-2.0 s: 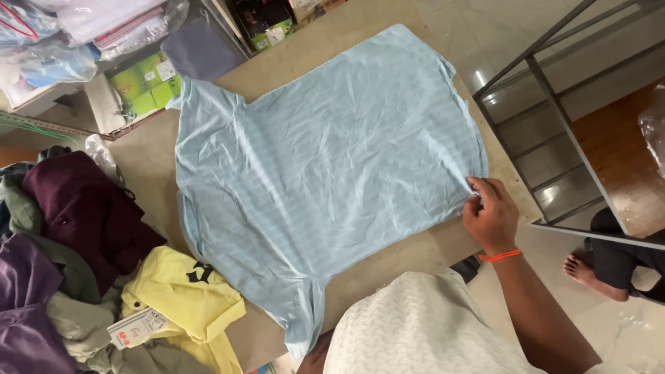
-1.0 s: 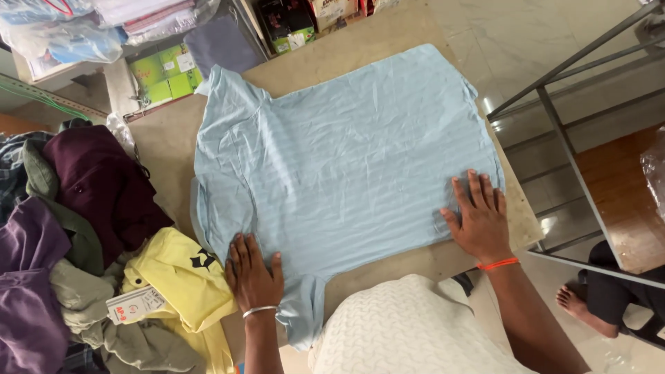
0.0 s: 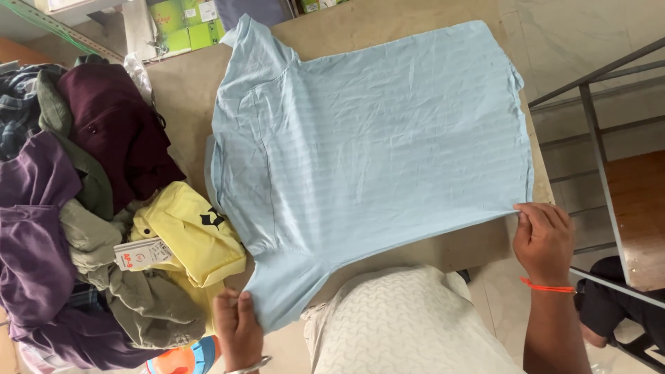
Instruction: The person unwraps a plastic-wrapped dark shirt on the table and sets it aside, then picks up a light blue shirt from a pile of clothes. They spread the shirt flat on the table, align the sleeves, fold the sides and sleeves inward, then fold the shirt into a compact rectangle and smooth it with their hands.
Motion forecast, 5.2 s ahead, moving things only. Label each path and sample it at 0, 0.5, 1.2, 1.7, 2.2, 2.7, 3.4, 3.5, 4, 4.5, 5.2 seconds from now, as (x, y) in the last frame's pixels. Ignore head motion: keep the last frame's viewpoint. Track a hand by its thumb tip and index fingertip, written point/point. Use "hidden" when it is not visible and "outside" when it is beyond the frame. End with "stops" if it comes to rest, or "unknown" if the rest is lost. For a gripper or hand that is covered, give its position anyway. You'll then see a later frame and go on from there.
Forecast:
light blue shirt: (366, 154) (365, 155) (368, 155) (368, 163) (367, 171) (361, 144) (374, 130) (374, 126) (369, 132) (371, 138) (370, 143)
left hand: (244, 293)/(243, 292) (236, 294)/(231, 281) (267, 281)/(264, 254) (244, 269)/(251, 254) (253, 172)/(243, 145) (240, 144)/(226, 123) (297, 289)/(275, 266) (298, 310)/(285, 287) (249, 273)/(253, 251) (250, 250)/(254, 243) (248, 258)/(250, 252)
right hand: (522, 212)/(516, 208) (535, 215)/(525, 209) (534, 218)/(525, 212) (523, 239)/(516, 233) (469, 121)/(479, 94) (477, 93)/(488, 62) (512, 197)/(542, 168) (513, 196)/(527, 173) (513, 206)/(504, 193) (514, 209)/(512, 204) (526, 211)/(525, 207)

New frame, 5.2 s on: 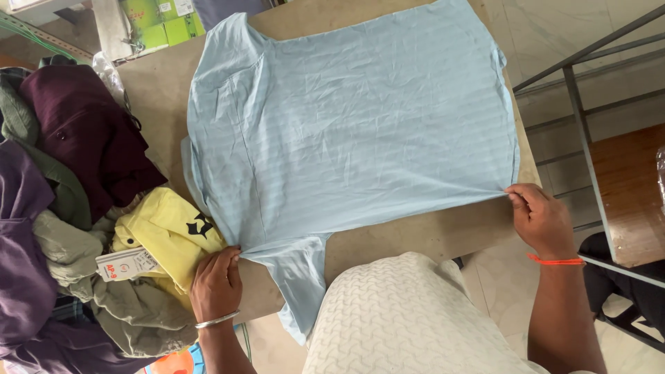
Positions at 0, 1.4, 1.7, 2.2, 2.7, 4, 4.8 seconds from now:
light blue shirt: (353, 131) (350, 115) (351, 106) (351, 107) (352, 118) stops
left hand: (235, 255)/(236, 249) (195, 157)/(203, 158) (197, 153)/(204, 152) (316, 163)/(299, 137) (317, 171)/(285, 141) (309, 253)/(299, 237) (300, 156)/(296, 147)
right hand: (513, 193)/(512, 189) (487, 108)/(486, 108) (508, 103)/(506, 109) (450, 122)/(464, 96) (431, 140)/(449, 108) (348, 275)/(340, 251) (395, 265)/(387, 254)

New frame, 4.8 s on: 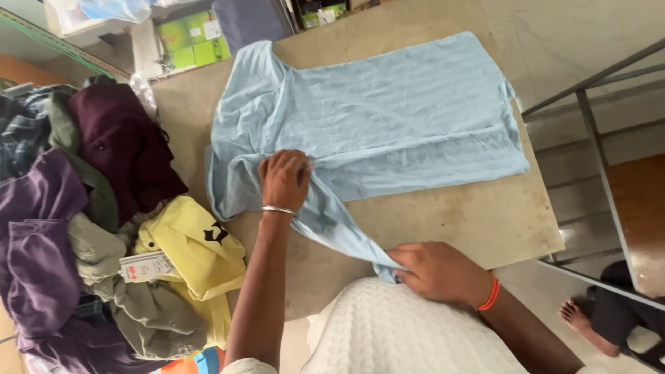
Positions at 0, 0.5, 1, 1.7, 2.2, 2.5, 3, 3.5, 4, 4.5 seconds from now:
light blue shirt: (362, 131) (356, 131) (353, 127) (352, 132) (355, 138) (358, 139) (361, 138) (363, 135) (374, 156) (378, 190)
left hand: (311, 169)/(307, 161) (309, 147)/(302, 147) (313, 154)/(302, 145) (321, 146)/(293, 125) (321, 160)/(292, 138) (264, 169)/(228, 156) (265, 168)/(231, 154) (247, 198)/(203, 191) (255, 197)/(219, 181) (267, 263)/(221, 248)
right hand: (398, 276)/(391, 266) (457, 257)/(470, 252) (495, 163)/(490, 147) (417, 148)/(423, 115) (423, 164)/(431, 132) (426, 164)/(433, 132) (427, 162)/(437, 135) (489, 171)/(541, 147) (510, 215)/(522, 212) (519, 221)/(533, 218)

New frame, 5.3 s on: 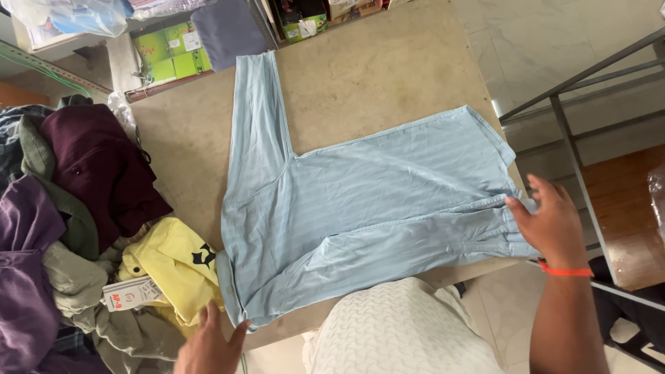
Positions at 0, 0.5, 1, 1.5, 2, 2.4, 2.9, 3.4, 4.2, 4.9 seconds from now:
light blue shirt: (369, 216) (375, 218) (372, 213) (368, 224) (378, 229) (381, 230) (378, 230) (367, 227) (372, 230) (372, 235)
left hand: (247, 316)/(204, 293) (251, 172)/(215, 157) (246, 183)/(238, 181) (236, 217)/(218, 224) (251, 265)/(234, 269) (239, 267)/(243, 249) (360, 245)/(344, 212) (337, 248)/(313, 225) (329, 254)/(308, 228) (249, 177)/(236, 175)
right hand: (506, 201)/(532, 176) (448, 124)/(448, 99) (450, 130)/(453, 122) (485, 158)/(478, 152) (504, 186)/(489, 185) (496, 201)/(490, 192) (409, 221)/(423, 187) (460, 204)/(471, 183) (472, 197)/(482, 174) (432, 211)/(450, 179)

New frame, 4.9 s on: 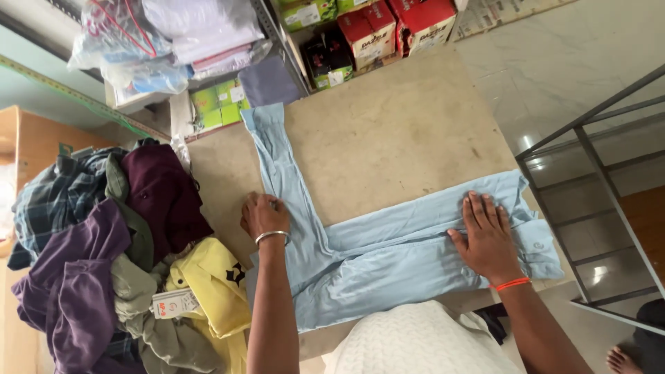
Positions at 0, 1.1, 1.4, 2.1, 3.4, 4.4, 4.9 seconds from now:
light blue shirt: (395, 257) (416, 251) (415, 249) (404, 263) (394, 250) (384, 249) (387, 247)
left hand: (282, 202)/(270, 200) (383, 322)/(390, 322) (376, 321)/(385, 317) (365, 298)/(367, 279) (313, 236)/(308, 230) (319, 265)/(287, 249) (319, 255)/(287, 234)
right hand: (451, 231)/(467, 199) (344, 260)/(358, 211) (358, 241)/(354, 232) (473, 221)/(472, 184) (529, 184)/(538, 178) (496, 190)/(524, 166) (510, 201)/(531, 189)

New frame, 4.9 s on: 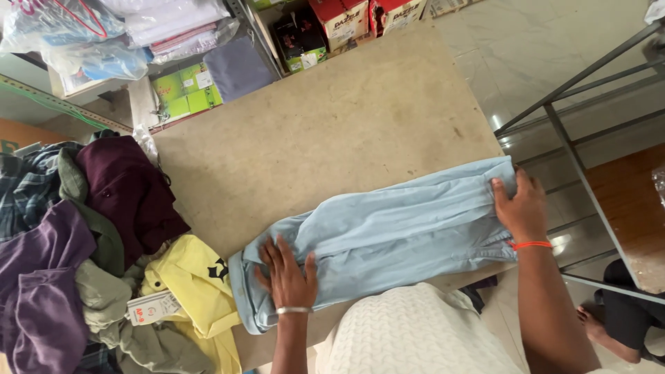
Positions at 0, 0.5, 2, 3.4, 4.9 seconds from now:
light blue shirt: (379, 239) (381, 244) (357, 178) (354, 162) (344, 166)
left hand: (310, 255)/(275, 237) (309, 312)/(291, 287) (402, 262)/(406, 231) (413, 274)/(418, 247) (368, 261)/(383, 241)
right hand: (494, 182)/(511, 168) (506, 189)/(521, 191) (489, 194)/(509, 161) (469, 205)/(468, 190) (461, 246)/(442, 207)

